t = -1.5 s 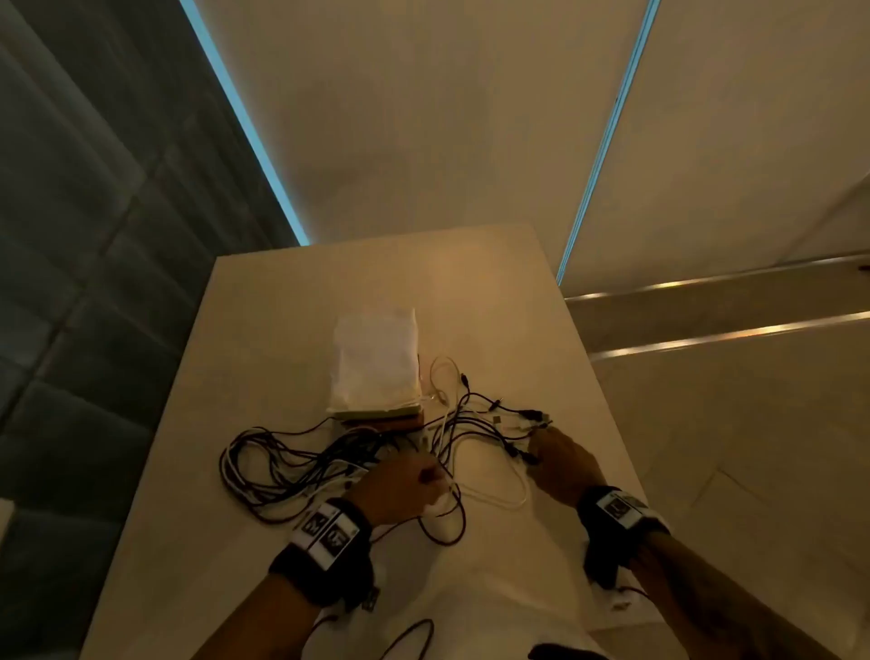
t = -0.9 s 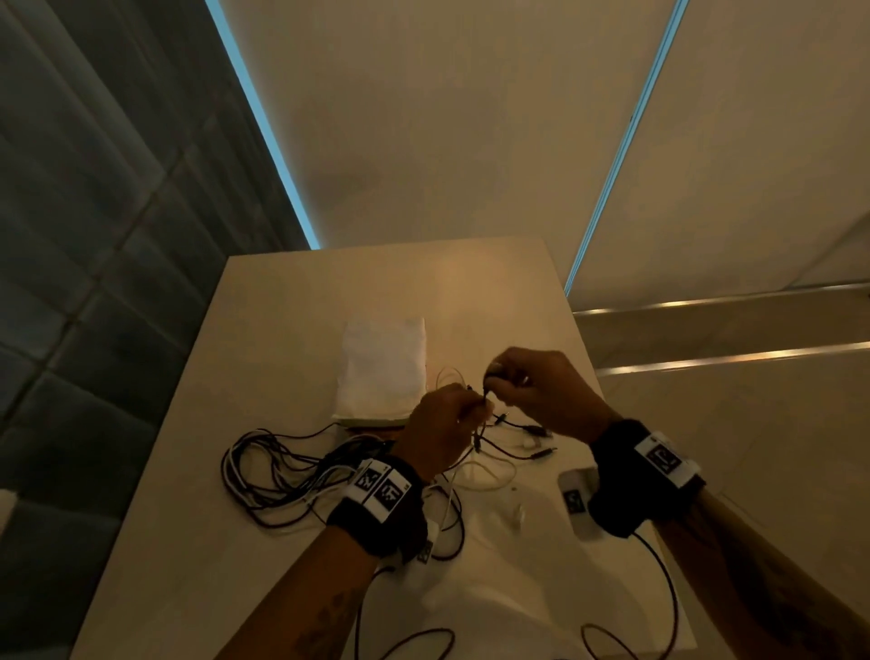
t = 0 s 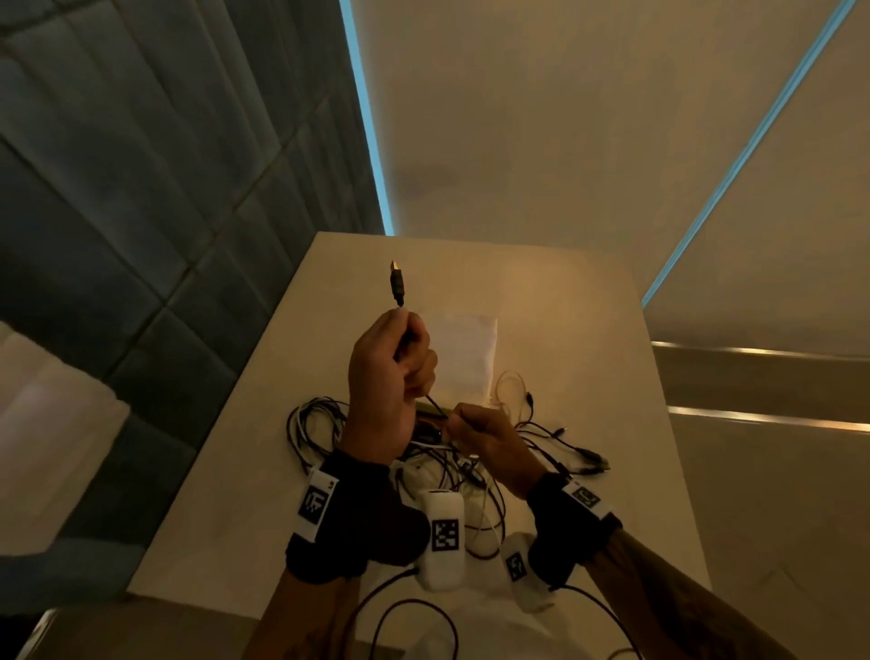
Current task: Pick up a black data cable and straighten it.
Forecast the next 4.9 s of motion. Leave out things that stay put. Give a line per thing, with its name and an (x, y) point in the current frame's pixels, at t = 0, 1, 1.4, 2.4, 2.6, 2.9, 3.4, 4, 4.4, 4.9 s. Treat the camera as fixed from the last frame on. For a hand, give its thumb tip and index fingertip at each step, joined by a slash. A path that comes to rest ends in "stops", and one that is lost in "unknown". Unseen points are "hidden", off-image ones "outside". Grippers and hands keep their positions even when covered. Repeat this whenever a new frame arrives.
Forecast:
black USB data cable: (415, 370) (364, 380) (386, 360) (336, 367) (338, 368) (342, 364) (322, 382) (325, 356) (332, 359) (294, 387)
left hand: (404, 311)/(422, 339) (355, 342)/(364, 373) (382, 313)/(407, 335) (317, 350)/(332, 365) (311, 324)/(325, 345) (316, 313)/(330, 337) (266, 313)/(285, 335) (306, 319)/(320, 343) (283, 305)/(296, 329) (235, 315)/(254, 338)
right hand: (449, 415)/(449, 438) (396, 379)/(396, 389) (420, 397)/(432, 428) (377, 355)/(387, 369) (360, 382)/(368, 389) (386, 401)/(393, 429) (398, 431)/(406, 446) (342, 368)/(351, 376) (382, 405)/(390, 433) (388, 435)/(393, 457)

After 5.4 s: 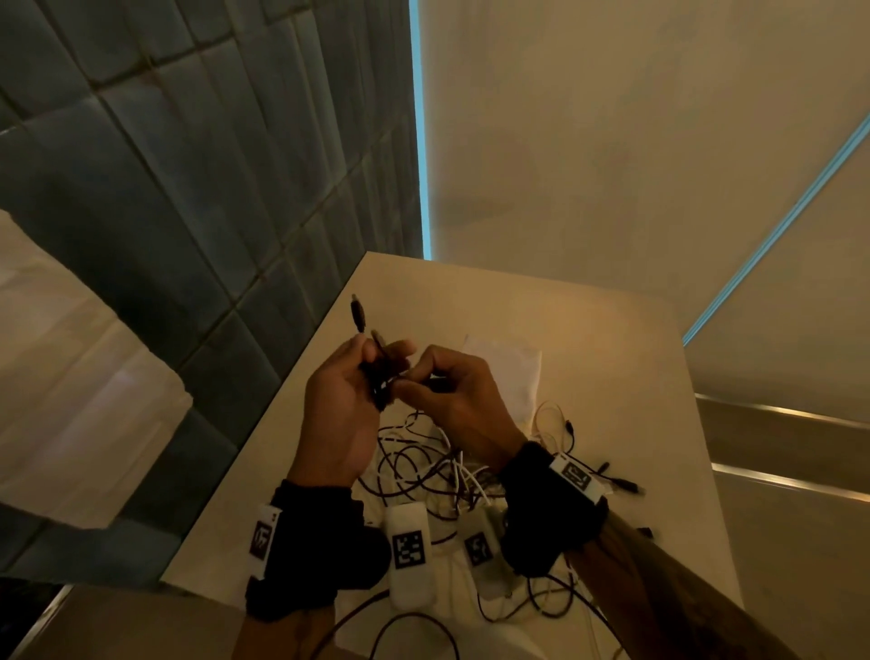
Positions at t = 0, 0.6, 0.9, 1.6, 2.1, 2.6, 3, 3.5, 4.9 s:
black USB data cable: (379, 377) (384, 379) (351, 384) (381, 376) (361, 379) (364, 404) (380, 373) (382, 376) (357, 371)
left hand: (360, 337)/(374, 360) (337, 321)/(351, 342) (312, 323)/(328, 344) (356, 330)/(369, 353) (313, 317)/(326, 339) (333, 349)/(346, 367) (359, 331)/(374, 355) (336, 321)/(349, 344) (309, 309)/(322, 333)
right hand: (399, 385)/(410, 394) (431, 448)/(429, 472) (429, 445)/(430, 471) (402, 394)/(401, 418) (419, 443)/(418, 469) (408, 372)/(415, 385) (395, 390)/(399, 410) (423, 438)/(423, 461) (429, 435)/(432, 462)

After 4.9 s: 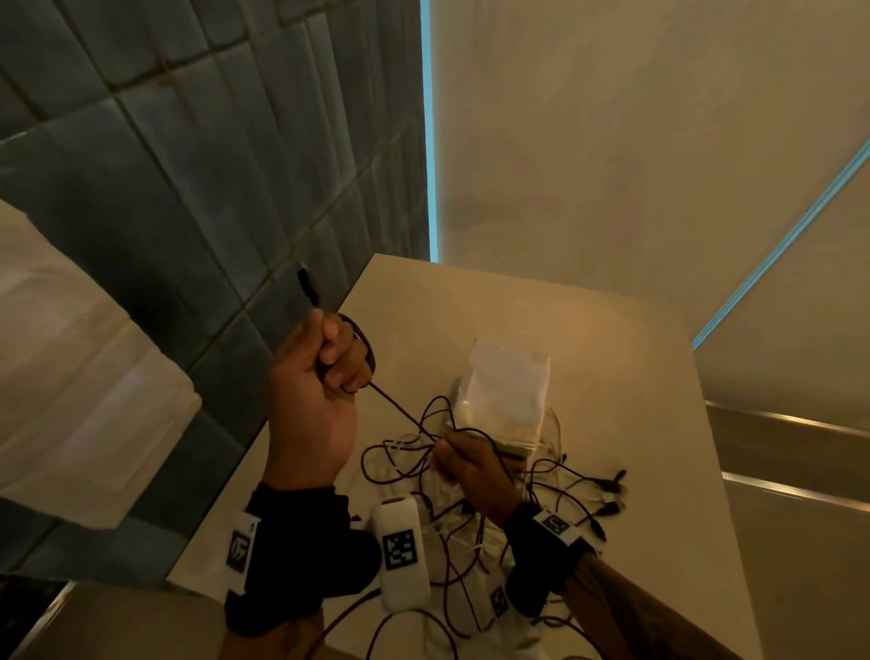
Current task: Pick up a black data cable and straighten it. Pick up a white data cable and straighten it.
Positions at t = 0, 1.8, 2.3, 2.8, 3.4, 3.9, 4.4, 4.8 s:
black USB data cable: (367, 376) (358, 375) (526, 394) (578, 415) (609, 463) (604, 451) (599, 439) (596, 431)
left hand: (322, 314)/(335, 338) (298, 309)/(306, 336) (486, 339)/(497, 374) (555, 366)/(564, 391) (612, 398)/(621, 431) unknown
right hand: (437, 440)/(440, 467) (537, 445)/(531, 470) unknown

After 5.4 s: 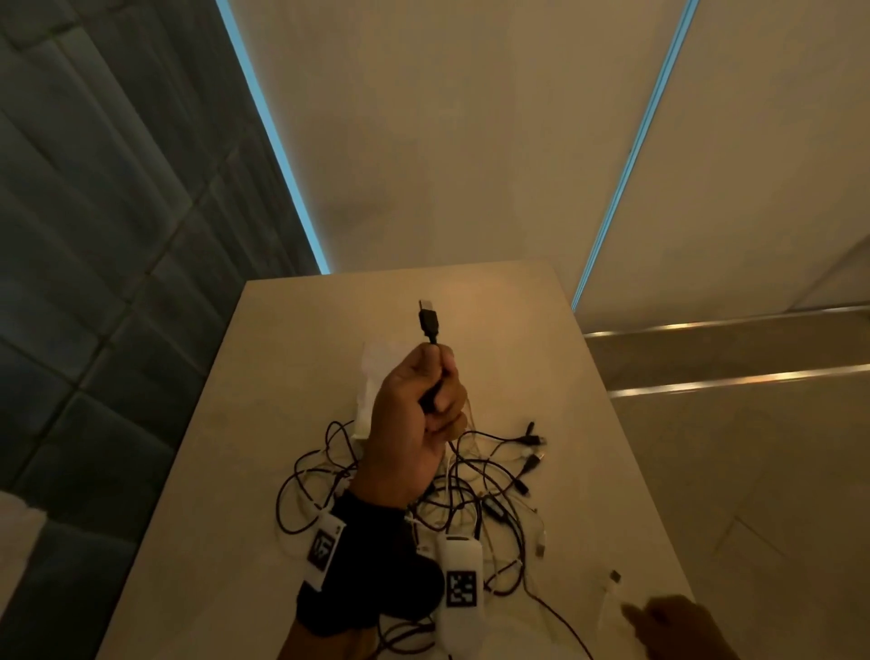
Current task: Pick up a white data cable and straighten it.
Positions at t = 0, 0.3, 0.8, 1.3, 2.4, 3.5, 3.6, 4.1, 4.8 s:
black USB data cable: (431, 395) (433, 406) (480, 380) (389, 364) (351, 399) (324, 392) (329, 393) (327, 329) (291, 389)
white USB data cable: (606, 599) (593, 556) (473, 393) (395, 417) (343, 420) (346, 376) (324, 375) (329, 436) (307, 474)
left hand: (436, 348)/(453, 368) (438, 367)/(459, 378) (490, 378)/(506, 395) (361, 327)/(395, 367) (334, 347)/(361, 373) (306, 362)/(329, 379) (315, 366)/(337, 383) (314, 347)/(330, 375) (278, 360)/(297, 383)
right hand: (633, 604)/(669, 635) (591, 568)/(606, 575) (501, 408)/(501, 419) (455, 435)/(458, 461) (393, 415)/(392, 434) (420, 388)/(419, 402) (401, 383)/(402, 398) (388, 449)/(387, 464) (420, 451)/(422, 465)

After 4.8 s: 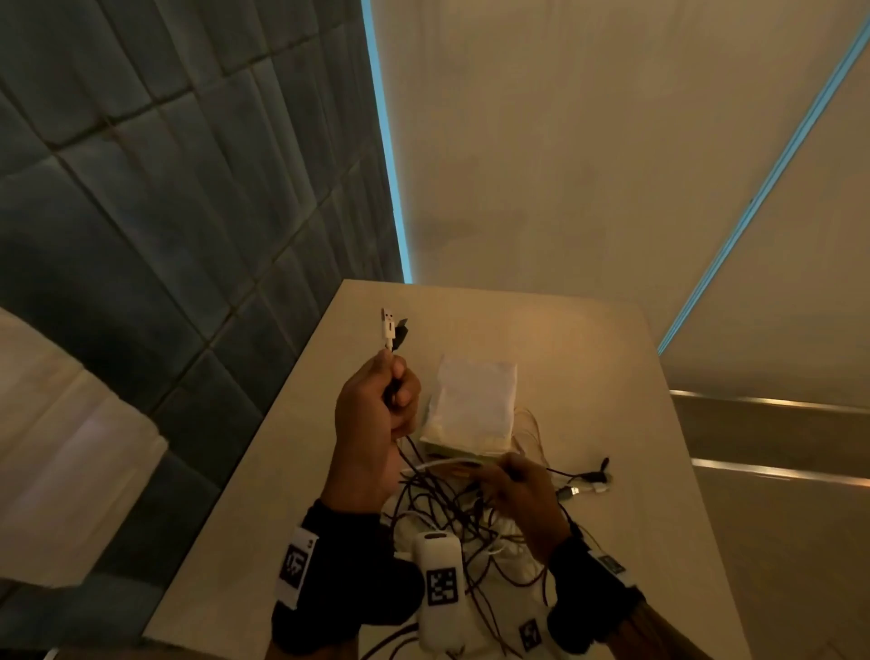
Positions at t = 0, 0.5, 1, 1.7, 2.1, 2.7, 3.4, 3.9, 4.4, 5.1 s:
black USB data cable: (393, 381) (416, 393) (390, 379) (391, 397) (378, 379) (339, 400) (387, 383) (358, 395) (397, 397) (354, 393)
white USB data cable: (411, 456) (430, 404) (424, 391) (410, 397) (416, 392) (370, 383) (415, 383) (395, 393) (408, 394) (399, 383)
left hand: (385, 353)/(400, 376) (406, 344)/(418, 368) (382, 334)/(396, 364) (383, 359)/(403, 381) (369, 345)/(385, 372) (317, 324)/(333, 350) (375, 328)/(388, 358) (351, 340)/(366, 366) (384, 350)/(400, 373) (346, 337)/(360, 365)
right hand: (485, 467)/(485, 482) (453, 449)/(456, 461) (456, 474)/(456, 499) (429, 406)/(433, 416) (431, 425)/(431, 447) (457, 474)/(454, 493) (438, 420)/(440, 447) (451, 477)/(438, 484) (424, 407)/(426, 419) (445, 463)/(441, 483)

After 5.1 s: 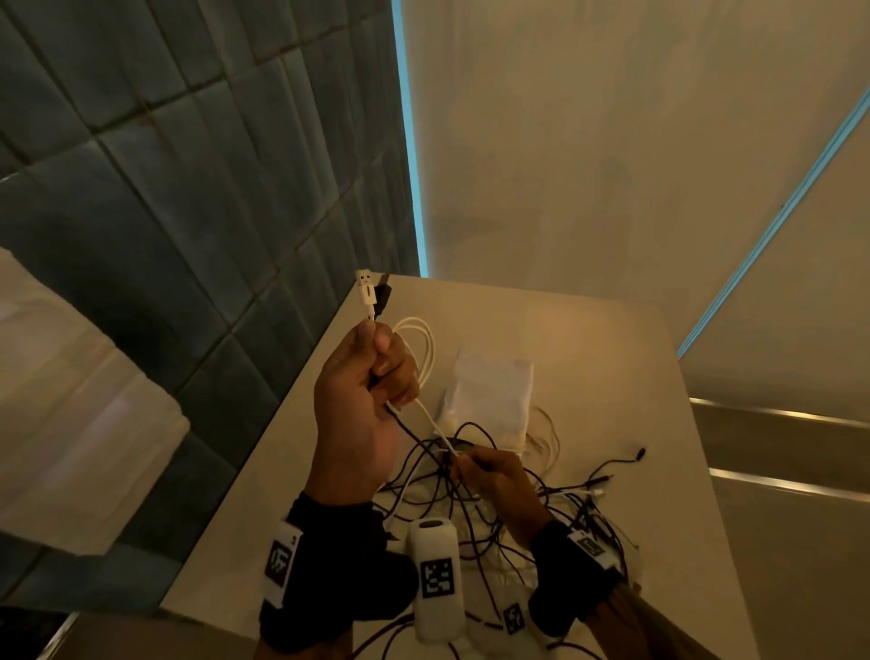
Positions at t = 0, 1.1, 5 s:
black USB data cable: (378, 381) (399, 375) hidden
white USB data cable: (419, 374) (440, 369) hidden
left hand: (372, 326)/(385, 354) (393, 321)/(402, 349) unknown
right hand: (459, 457)/(455, 476) (469, 430)/(467, 452) unknown

